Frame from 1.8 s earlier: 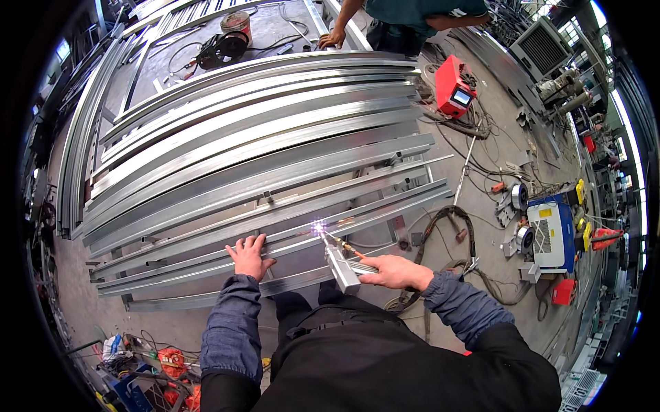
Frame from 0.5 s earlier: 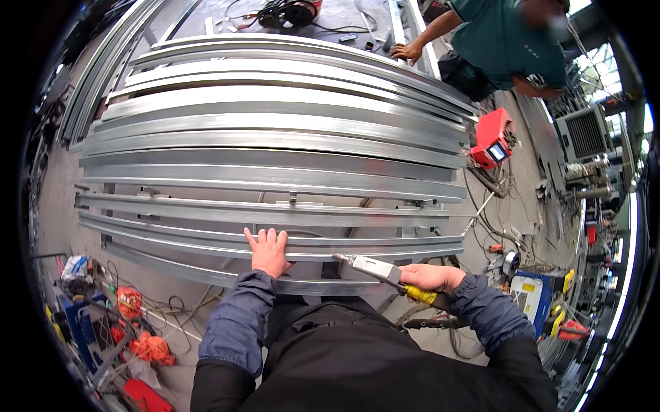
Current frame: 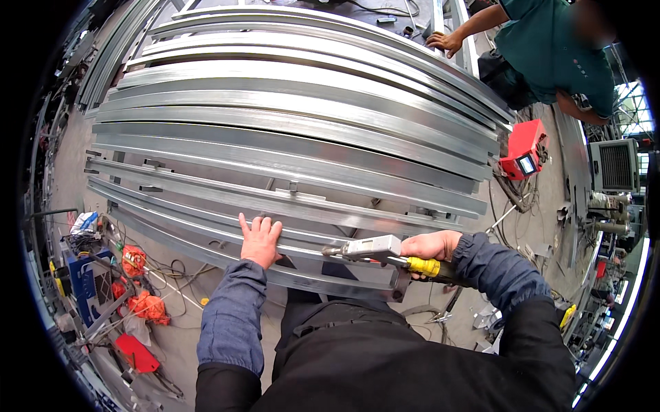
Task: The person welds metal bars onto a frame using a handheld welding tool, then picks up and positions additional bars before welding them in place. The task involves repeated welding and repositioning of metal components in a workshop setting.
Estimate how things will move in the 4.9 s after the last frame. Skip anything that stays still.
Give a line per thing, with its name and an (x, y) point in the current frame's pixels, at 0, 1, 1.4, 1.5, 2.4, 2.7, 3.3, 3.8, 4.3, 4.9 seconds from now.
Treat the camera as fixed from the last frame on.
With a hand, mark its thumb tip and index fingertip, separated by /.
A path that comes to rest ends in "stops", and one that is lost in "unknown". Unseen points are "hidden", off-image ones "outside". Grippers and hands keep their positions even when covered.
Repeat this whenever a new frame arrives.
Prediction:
handheld welding gun with yellow-taped grip: (379, 250) (381, 244) (382, 246) (382, 246) (386, 264) (392, 289) (373, 308) (398, 328) (432, 316) (437, 301)
long galvanized metal bar: (278, 242) (275, 242) (277, 244) (278, 244) (281, 241) (283, 241) (304, 245) (324, 243) (343, 243) (372, 243)
left hand: (279, 255)/(278, 225) (277, 254)/(277, 228) (275, 253)/(276, 226) (275, 254)/(276, 226) (273, 255)/(274, 225) (275, 253)/(275, 223) (278, 255)/(278, 223) (276, 253)/(276, 222) (305, 259)/(317, 227) (381, 265)/(388, 242)
right hand: (395, 255)/(392, 268) (392, 245)/(392, 260) (393, 249)/(393, 262) (394, 248)/(393, 262) (398, 266)/(388, 273) (407, 294)/(391, 289) (386, 318)/(384, 306) (404, 340)/(404, 325) (423, 332)/(432, 308) (430, 309)/(426, 296)

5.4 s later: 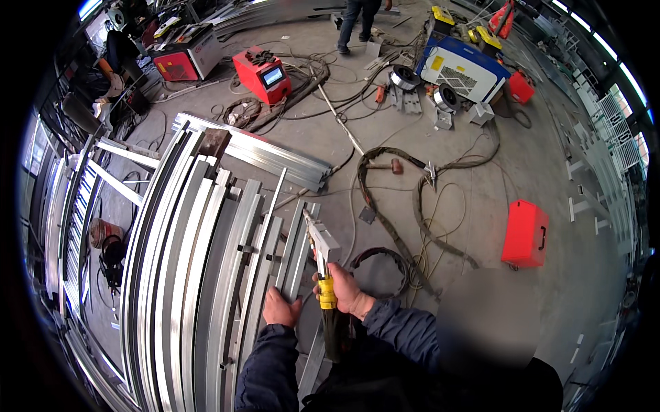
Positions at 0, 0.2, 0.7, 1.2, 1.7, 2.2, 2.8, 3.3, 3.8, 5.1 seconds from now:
handheld welding gun with yellow-taped grip: (324, 252) (323, 251) (322, 253) (319, 255) (316, 257) (315, 259) (315, 263) (317, 269) (298, 246) (257, 235)
long galvanized metal bar: (278, 307) (279, 307) (280, 306) (279, 305) (279, 306) (279, 306) (280, 307) (279, 306) (275, 324) (275, 324)
right hand: (329, 262)/(319, 268) (328, 262)/(319, 270) (326, 264)/(315, 268) (322, 268)/(311, 268) (320, 269)/(311, 274) (319, 271)/(310, 276) (318, 274)/(310, 278) (322, 285)/(313, 281) (301, 258)/(298, 254) (254, 248)/(257, 254)

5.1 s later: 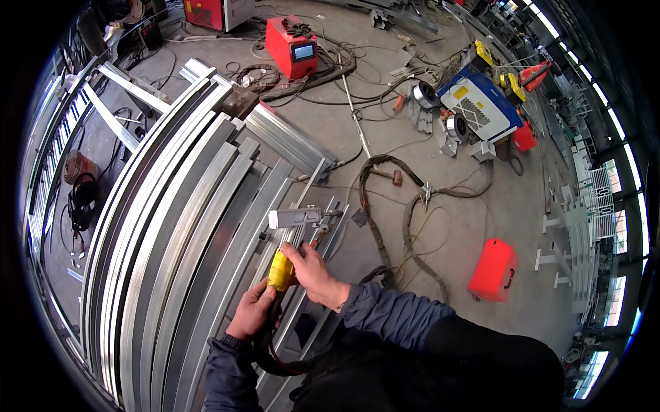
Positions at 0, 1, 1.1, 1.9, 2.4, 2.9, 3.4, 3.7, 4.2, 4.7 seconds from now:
handheld welding gun with yellow-taped grip: (291, 229) (289, 229) (289, 230) (289, 232) (288, 234) (295, 240) (304, 239) (203, 276) outside (287, 395)
left hand: (273, 286)/(281, 281) (273, 285)/(282, 282) (273, 285)/(282, 282) (273, 289)/(282, 287) (273, 291)/(281, 288) (292, 311)/(287, 293) (326, 329)/(303, 292) (361, 333)/(319, 298) (356, 411)/(360, 369) (302, 381)/(308, 371)
right hand: (287, 244)/(283, 248) (288, 242)/(283, 247) (288, 242)/(283, 247) (287, 245)/(282, 251) (287, 247)/(282, 252) (292, 258)/(289, 253) (323, 302)/(316, 261) (373, 343)/(347, 311) (417, 352)/(388, 340) (344, 371)/(325, 357)

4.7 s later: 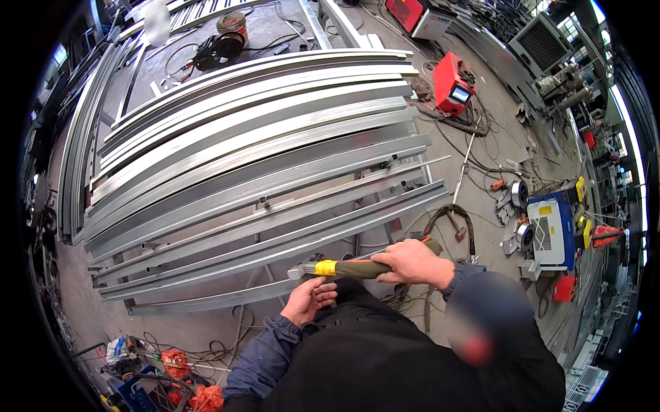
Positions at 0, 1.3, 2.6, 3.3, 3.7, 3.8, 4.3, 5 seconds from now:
long galvanized metal bar: (284, 247) (247, 246) (227, 205) (216, 213) (225, 222) (244, 226) (260, 242) (273, 264)
left hand: (317, 279)/(326, 278) (315, 358)/(315, 359) (337, 361)/(338, 359) (340, 363)/(342, 360) (321, 366)/(320, 362) (309, 366)/(308, 362) (232, 310)/(240, 300) (247, 312)/(253, 306)
right hand: (380, 280)/(375, 259) (273, 267)/(247, 241) (267, 250)/(251, 230) (265, 254)/(250, 240) (271, 281)/(260, 265) (271, 294)/(263, 278) (293, 296)/(281, 271) (293, 305)/(281, 292)

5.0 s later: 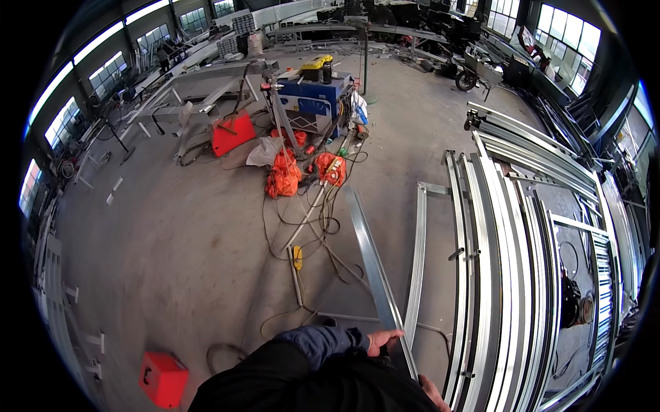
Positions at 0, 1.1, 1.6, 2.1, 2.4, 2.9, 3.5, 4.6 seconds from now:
long galvanized metal bar: (394, 335) (377, 359) (368, 353) (366, 338) (360, 329) (362, 312) (383, 242) (412, 61)
left hand: (403, 333)/(405, 340) (358, 323)/(367, 330) (331, 316)/(336, 322) (319, 300)/(317, 309) (308, 288)/(309, 287) (304, 275)/(305, 277) (285, 216)/(291, 227) unknown
right hand: (411, 389)/(416, 378) (405, 397)/(409, 380) (401, 377)/(412, 374) (382, 349)/(398, 351) (362, 337)/(380, 337) (369, 315)/(386, 307) (392, 235)/(401, 232) (417, 80)/(431, 61)

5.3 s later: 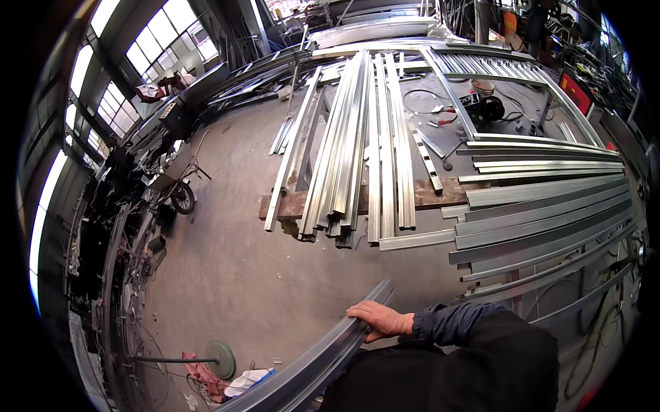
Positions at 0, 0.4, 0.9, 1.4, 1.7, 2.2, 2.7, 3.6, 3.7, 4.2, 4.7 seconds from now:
long galvanized metal bar: (304, 376) (188, 273) (235, 183) (282, 157) (288, 136) (310, 126) (304, 138) (312, 124) (312, 124) (312, 124) hidden
right hand: (368, 337)/(350, 314) (335, 306)/(338, 283) (300, 301)/(316, 290) (258, 274)/(281, 277) (263, 222)/(282, 224) (298, 180)/(312, 176) (278, 220)/(289, 219) (334, 347)/(341, 352) (348, 341)/(355, 344) (390, 398)/(387, 399) (461, 407)/(458, 409)

